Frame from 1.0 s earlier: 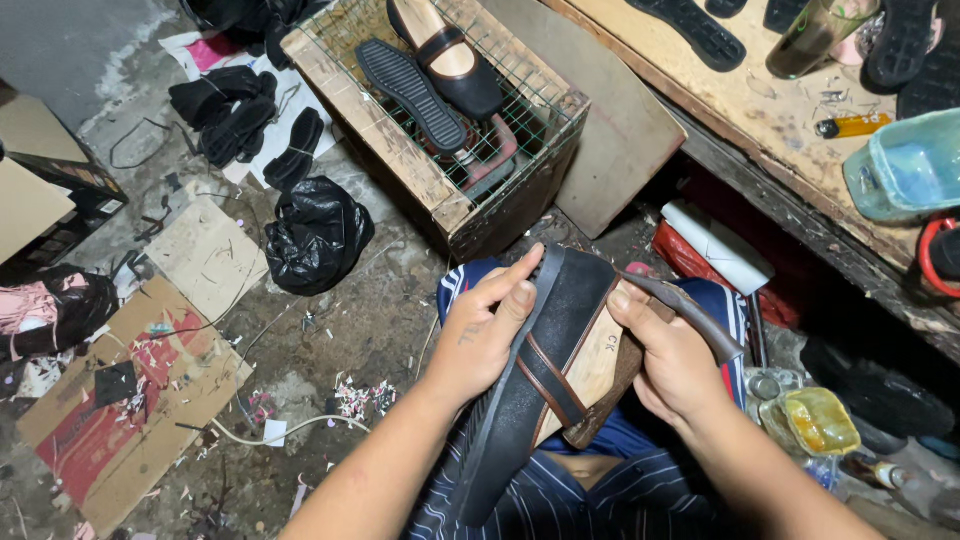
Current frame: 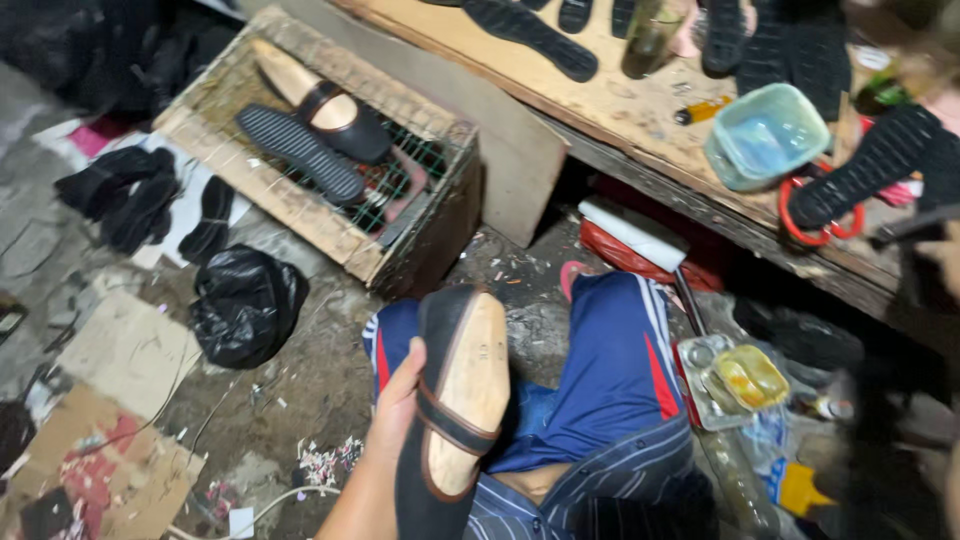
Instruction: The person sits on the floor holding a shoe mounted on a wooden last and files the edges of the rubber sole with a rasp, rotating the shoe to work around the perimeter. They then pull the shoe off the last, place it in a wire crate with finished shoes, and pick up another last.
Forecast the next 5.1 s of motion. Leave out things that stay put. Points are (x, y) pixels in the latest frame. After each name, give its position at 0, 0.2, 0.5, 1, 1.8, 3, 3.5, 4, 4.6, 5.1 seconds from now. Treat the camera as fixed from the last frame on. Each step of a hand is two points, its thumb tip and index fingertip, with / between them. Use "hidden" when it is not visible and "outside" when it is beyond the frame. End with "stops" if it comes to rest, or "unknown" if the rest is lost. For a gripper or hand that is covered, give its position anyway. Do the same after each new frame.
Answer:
black strap shoe on wooden last, with rubber sole: (450, 408) (455, 400) (482, 372) (580, 404) (474, 328) hidden hidden hidden hidden hidden
hammer with wooden handle: (938, 233) (959, 248) outside outside hidden hidden hidden hidden hidden hidden
black strap shoe on wooden last, pink underside: hidden hidden hidden hidden hidden hidden hidden hidden (391, 326) (453, 334)
left hand: (416, 342)/(469, 332) (420, 345)/(468, 337) (446, 353)/(491, 345) (469, 369)/(542, 386) (400, 303)/(444, 297) unknown

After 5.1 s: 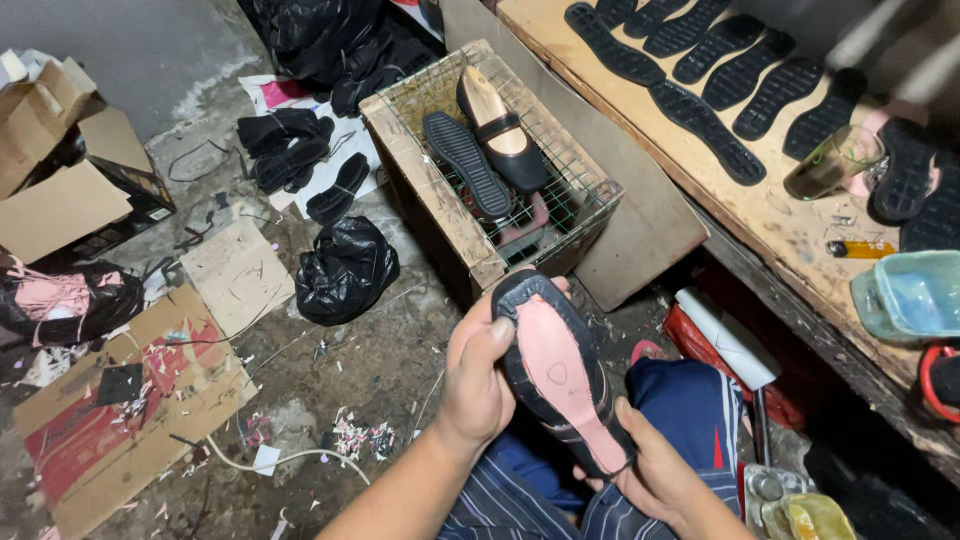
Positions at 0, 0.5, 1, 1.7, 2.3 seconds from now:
black strap shoe on wooden last, pink underside: (562, 375) (536, 356) (691, 379) (655, 314) (504, 122)
black strap shoe on wooden last, pink underside: (501, 129) (501, 129) (501, 129) (453, 144) (424, 355)
left hand: (503, 324)/(543, 282) (443, 271)/(489, 251) (521, 144)/(486, 134) (423, 115)/(440, 103) (383, 334)/(421, 314)
right hand: (620, 400)/(576, 415) (638, 377)/(557, 387) (723, 419)/(669, 386) (680, 355)/(650, 324) (515, 160)/(526, 119)

